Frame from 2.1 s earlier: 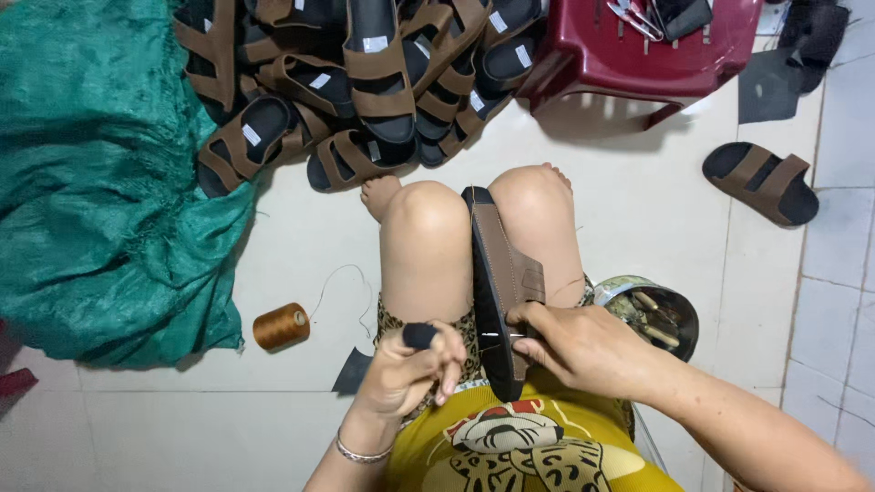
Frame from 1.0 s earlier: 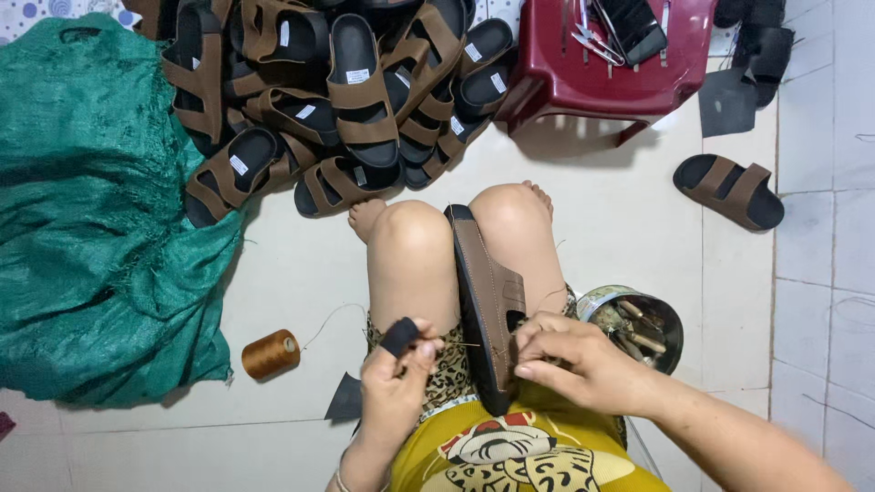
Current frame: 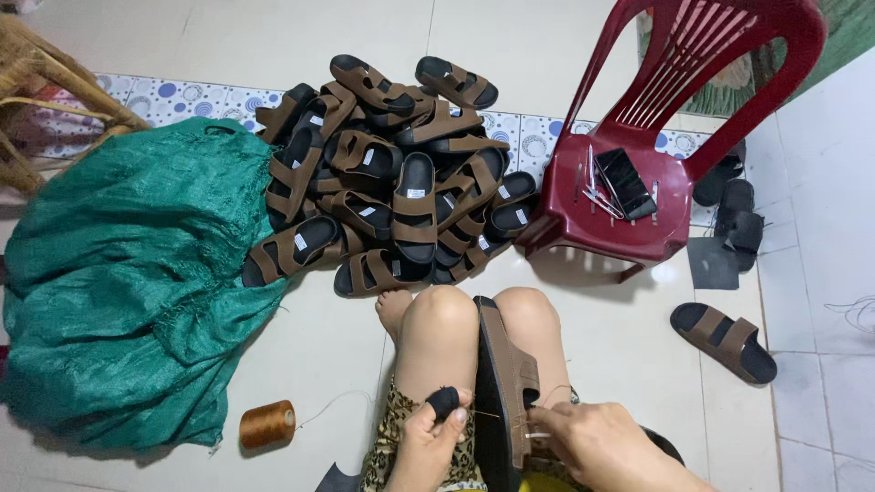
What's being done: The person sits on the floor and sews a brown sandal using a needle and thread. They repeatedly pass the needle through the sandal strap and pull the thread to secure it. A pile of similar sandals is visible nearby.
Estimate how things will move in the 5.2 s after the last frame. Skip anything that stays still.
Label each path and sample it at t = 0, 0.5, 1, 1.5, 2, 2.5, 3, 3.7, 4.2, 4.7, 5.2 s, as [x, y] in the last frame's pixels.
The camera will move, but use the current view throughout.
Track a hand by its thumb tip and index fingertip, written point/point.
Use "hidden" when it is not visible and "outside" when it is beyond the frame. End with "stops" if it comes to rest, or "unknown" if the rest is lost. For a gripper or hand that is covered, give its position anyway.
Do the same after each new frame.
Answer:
sewing needle (hooked awl): [537, 435] [522, 414] [692, 326] [558, 430] [599, 361] [518, 418] [520, 422] [510, 412] [543, 404] [531, 428] [526, 418]
brown sewing thread: [489, 414] [498, 420] [532, 405] [484, 394] [465, 399] [510, 411] [510, 411] [484, 415] [518, 406] [527, 428] [507, 421]
left hand: [462, 412]/[469, 401] [473, 432]/[477, 418] [458, 485]/outside [428, 331]/[429, 332] [363, 327]/[378, 337] [505, 444]/[487, 369] [513, 442]/[489, 377] [470, 415]/[478, 411] [530, 463]/[476, 378] [523, 466]/[492, 397] [508, 470]/[472, 409]
right hand: [553, 440]/[528, 414] [526, 418]/[523, 409] [678, 321]/[690, 306] [556, 450]/[550, 456] [593, 342]/[580, 374] [553, 438]/[518, 411] [568, 444]/[520, 416] [518, 424]/[512, 398] [553, 413]/[535, 409] [545, 433]/[532, 407] [526, 431]/[527, 419]

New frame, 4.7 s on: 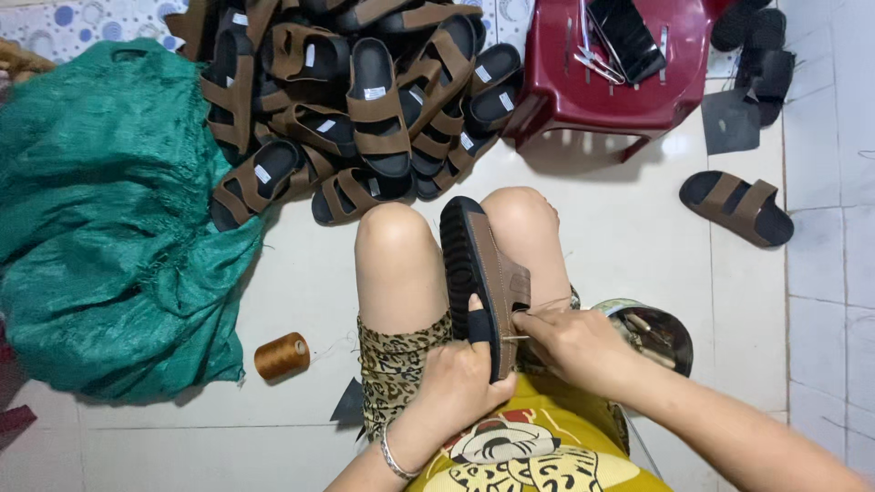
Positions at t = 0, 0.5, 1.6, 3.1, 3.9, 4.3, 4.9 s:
brown sandal with black sole: [485, 290] [478, 297] [478, 311] [482, 307] [481, 301] stops
sewing needle (hooked awl): [518, 336] [513, 327] [533, 350] [497, 338] [490, 335] [489, 336] [535, 329]
brown sewing thread: [514, 338] [494, 333] [443, 316] [484, 336] [469, 336] [463, 339] [492, 329]
left hand: [514, 373]/[476, 312] [499, 378]/[458, 325] [372, 269]/[376, 238] [477, 375]/[459, 301] [474, 346]/[456, 322] [450, 340]/[452, 332] [437, 333]/[432, 310]
right hand: [533, 339]/[518, 316] [514, 340]/[516, 327] [536, 362]/[525, 343] [530, 354]/[492, 335] [496, 344]/[493, 318] [496, 347]/[494, 320] [530, 339]/[531, 348]

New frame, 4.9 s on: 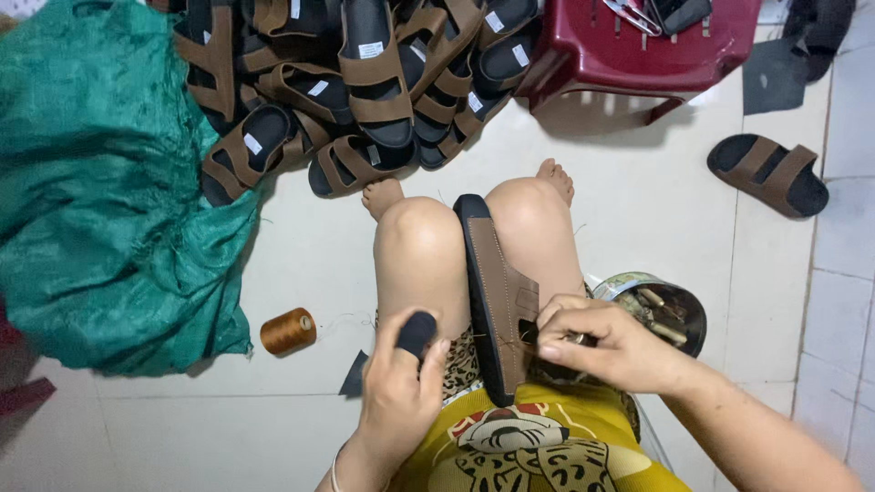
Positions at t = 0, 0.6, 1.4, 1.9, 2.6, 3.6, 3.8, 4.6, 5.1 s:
brown sandal with black sole: [496, 298] [496, 298] [496, 298] [496, 298] [496, 298] [484, 302] [482, 300] [487, 296] [477, 299]
sewing needle (hooked awl): [547, 340] [538, 350] [537, 310] [545, 350] [570, 294] [502, 332] [500, 331] [516, 326] [520, 332]
brown sewing thread: [499, 340] [496, 347] [490, 336] [496, 345] [427, 323] [488, 333] [488, 333] [490, 328] [478, 328]
left hand: [440, 344]/[433, 318] [504, 386]/[495, 413] [451, 364]/[462, 345] [438, 314]/[455, 305] [307, 261]/[323, 267] [492, 375]/[450, 295] [498, 367]/[452, 296] [481, 344]/[465, 366] [420, 373]/[425, 359]
right hand: [541, 352]/[541, 360] [536, 368]/[531, 344] [543, 307]/[531, 297] [544, 369]/[535, 333] [567, 270]/[559, 300] [559, 348]/[501, 324] [525, 350]/[518, 328] [541, 337]/[505, 306] [523, 357]/[514, 321]

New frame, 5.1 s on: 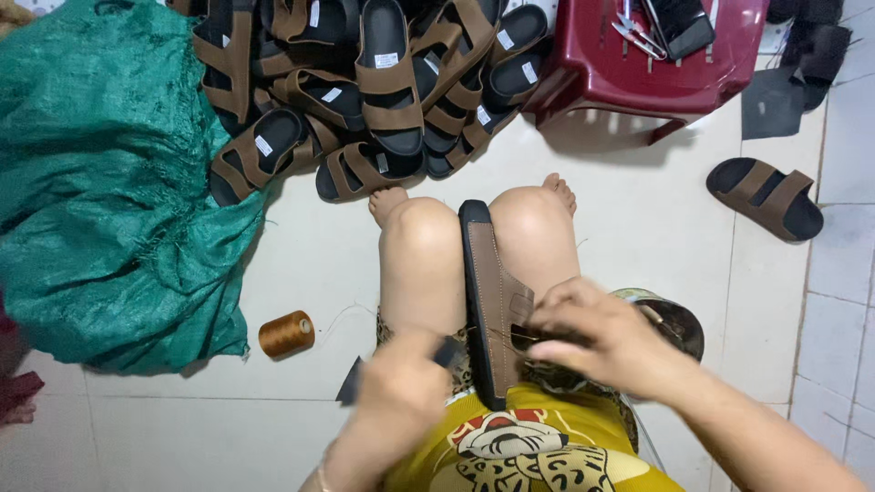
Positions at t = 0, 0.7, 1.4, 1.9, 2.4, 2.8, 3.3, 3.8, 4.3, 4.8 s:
brown sandal with black sole: [494, 303] [494, 303] [494, 303] [494, 303] [494, 303] [480, 306] [488, 308] [500, 321] [492, 317] [492, 307]
sewing needle (hooked awl): [533, 335] [471, 364] [538, 345] [517, 341] [667, 269] [519, 335] [516, 339] [601, 305] [500, 334] [504, 335]
brown sewing thread: [492, 329] [467, 369] [487, 333] [429, 296] [450, 321] [514, 344] stops
left hand: [431, 372]/[436, 358] [457, 382]/[458, 383] [434, 299]/[437, 280] [314, 221]/[329, 223] [258, 310]/[231, 324] [504, 349]/[458, 294] [512, 370]/[487, 328] [414, 334]/[389, 303] [483, 383]/[466, 289] [489, 373]/[469, 292]
right hand: [535, 360]/[527, 325] [474, 367]/[472, 356] [534, 367]/[531, 306] [529, 349]/[499, 376] [656, 255]/[647, 253] [517, 347]/[517, 306] [513, 350]/[507, 307] [597, 325]/[591, 276] [537, 348]/[501, 328] [549, 361]/[505, 327]

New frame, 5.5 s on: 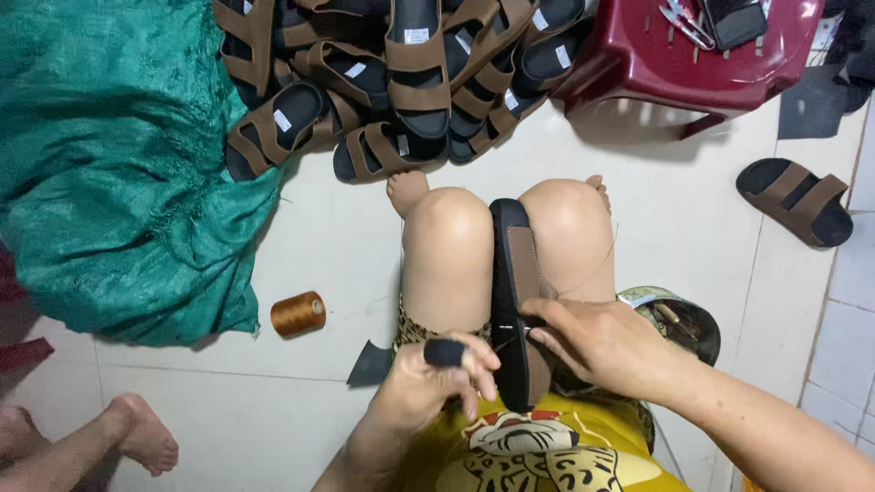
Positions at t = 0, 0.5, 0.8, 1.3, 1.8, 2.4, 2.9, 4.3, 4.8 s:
sewing needle (hooked awl): [525, 328] [527, 328] [526, 327] [527, 330] [528, 328] [533, 325] [560, 337] [797, 247] [576, 382]
brown sewing thread: [503, 346] [510, 347] [507, 352] [510, 356] [505, 346] [516, 333] [508, 322] [554, 320] [501, 315]
left hand: [447, 349]/[492, 365] [489, 372]/[495, 378] [500, 394]/[484, 367] [470, 344]/[481, 335] [511, 388]/[491, 340] [513, 352]/[514, 329] [441, 311]/[424, 288] [494, 394]/[500, 411] [441, 248]/[447, 231]
right hand: [536, 338]/[527, 308] [534, 346]/[527, 311] [533, 344]/[525, 308] [533, 344]/[526, 309] [532, 344]/[523, 308] [543, 340]/[529, 309] [564, 346]/[556, 343] [776, 228]/[782, 211] [575, 399]/[576, 402]

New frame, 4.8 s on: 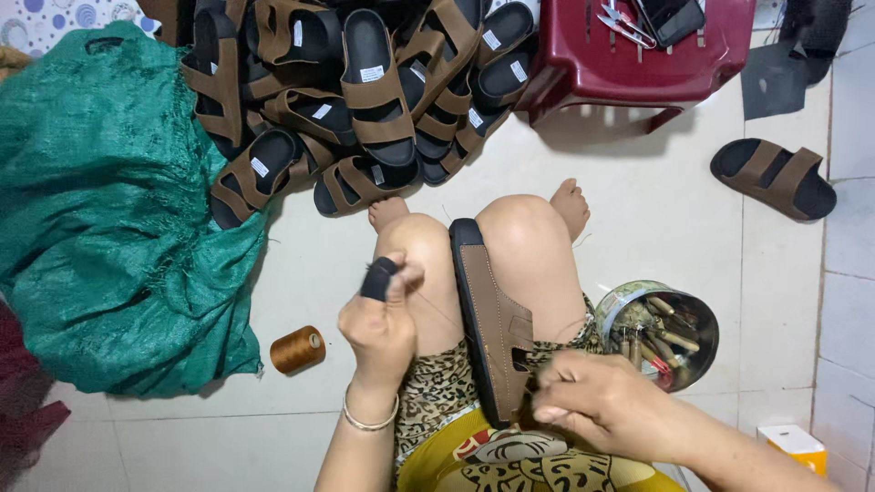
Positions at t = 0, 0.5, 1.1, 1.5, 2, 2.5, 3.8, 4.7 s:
sewing needle (hooked awl): [541, 394] [571, 287] [503, 330] [505, 333] [498, 332] [492, 328] [498, 313] [516, 346]
brown sewing thread: [462, 335] [436, 334] [491, 337] [491, 337] [491, 337] [477, 347] [479, 332] [440, 317]
left hand: [394, 277]/[400, 259] [332, 276]/[348, 286] [486, 380]/[449, 293] [487, 377]/[460, 295] [497, 370]/[463, 301] [457, 382]/[470, 369] [435, 347]/[438, 325] [323, 241]/[341, 238]
right hand: [540, 411]/[544, 413] [565, 262]/[562, 295] [539, 345]/[500, 324] [538, 348]/[500, 327] [509, 341]/[507, 326] [527, 336]/[515, 317] [507, 312]/[498, 313] [535, 372]/[509, 382]

